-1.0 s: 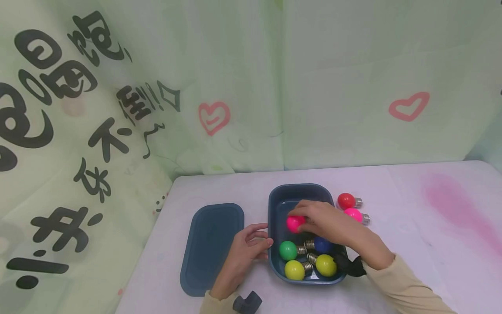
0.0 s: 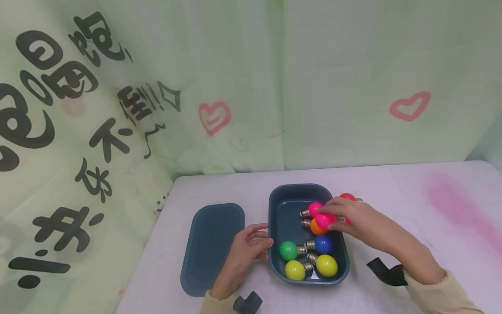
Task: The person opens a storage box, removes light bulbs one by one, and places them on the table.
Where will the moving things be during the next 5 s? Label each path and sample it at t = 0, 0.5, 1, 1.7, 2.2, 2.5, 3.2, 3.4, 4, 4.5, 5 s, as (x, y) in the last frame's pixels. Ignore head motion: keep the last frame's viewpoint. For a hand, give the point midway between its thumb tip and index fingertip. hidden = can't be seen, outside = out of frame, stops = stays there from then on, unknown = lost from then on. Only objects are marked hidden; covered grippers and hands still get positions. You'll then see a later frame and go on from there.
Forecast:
pink light bulb: (326, 220) (340, 219) (353, 224) (359, 231) stops
right hand: (328, 223) (343, 223) (353, 226) (359, 235) (361, 237) (360, 237) (359, 235) (356, 232) (337, 229) (321, 231) (306, 233)

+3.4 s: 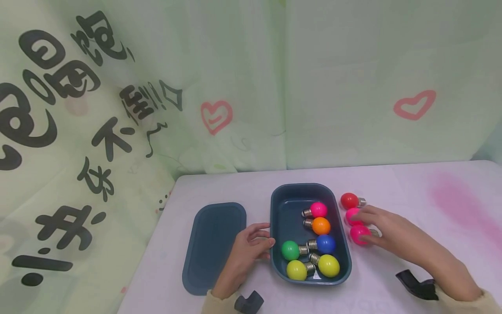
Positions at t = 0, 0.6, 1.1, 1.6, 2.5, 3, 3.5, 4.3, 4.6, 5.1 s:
green light bulb: (293, 250) (293, 250) (293, 250) (293, 250) (293, 250) (289, 249) (288, 248) (298, 241) (304, 238) (318, 235)
right hand: (358, 232) (339, 229) (323, 231) (308, 234) (294, 244) (293, 247) (291, 249) (301, 242) (308, 240) (322, 239)

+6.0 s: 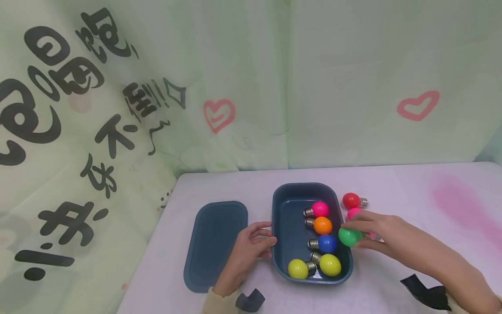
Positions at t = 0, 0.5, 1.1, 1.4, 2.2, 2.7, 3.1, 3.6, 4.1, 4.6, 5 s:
green light bulb: (351, 235) (364, 242) (369, 250) (370, 253) stops
right hand: (353, 242) (366, 248) (370, 255) (370, 256) (371, 256) (371, 256) (368, 253) (349, 249) (328, 251) (315, 258) (308, 263)

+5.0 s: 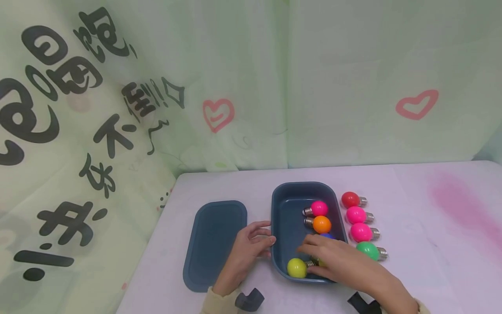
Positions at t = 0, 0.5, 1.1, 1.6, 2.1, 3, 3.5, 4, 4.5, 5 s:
yellow light bulb: (299, 268) (296, 266) (294, 263) (297, 259) (312, 253) (349, 250) (365, 256) (373, 266) (375, 271) (376, 275)
right hand: (307, 263) (300, 262) (297, 263) (301, 260) (316, 257) (352, 253) (366, 259) (373, 269) (374, 275) (376, 279)

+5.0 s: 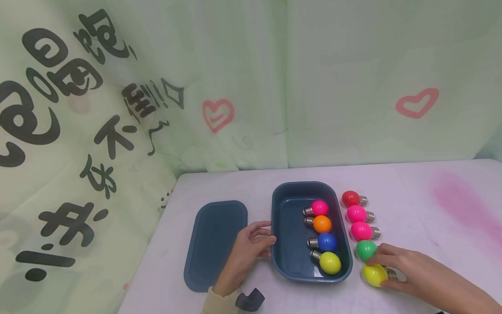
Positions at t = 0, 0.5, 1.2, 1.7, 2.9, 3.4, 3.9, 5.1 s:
right hand: (376, 278) (377, 277) (366, 256) (350, 239) (326, 214) (320, 210) (319, 211) (321, 207)

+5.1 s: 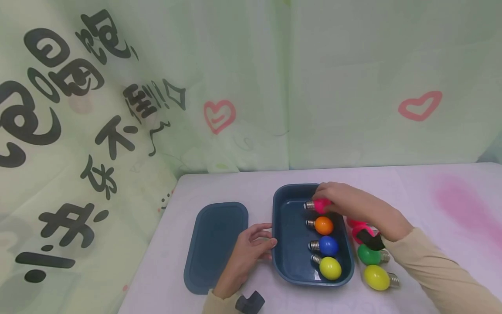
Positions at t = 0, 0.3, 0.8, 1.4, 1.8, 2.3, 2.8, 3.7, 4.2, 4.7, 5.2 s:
pink light bulb: (319, 206) (325, 203) (339, 197) (361, 198) (373, 200) (383, 203) (386, 208) (385, 210) (385, 210) hidden hidden
right hand: (323, 209) (330, 208) (344, 206) (365, 205) (376, 207) (386, 210) (387, 213) (385, 212) (373, 210) (356, 211) (341, 213)

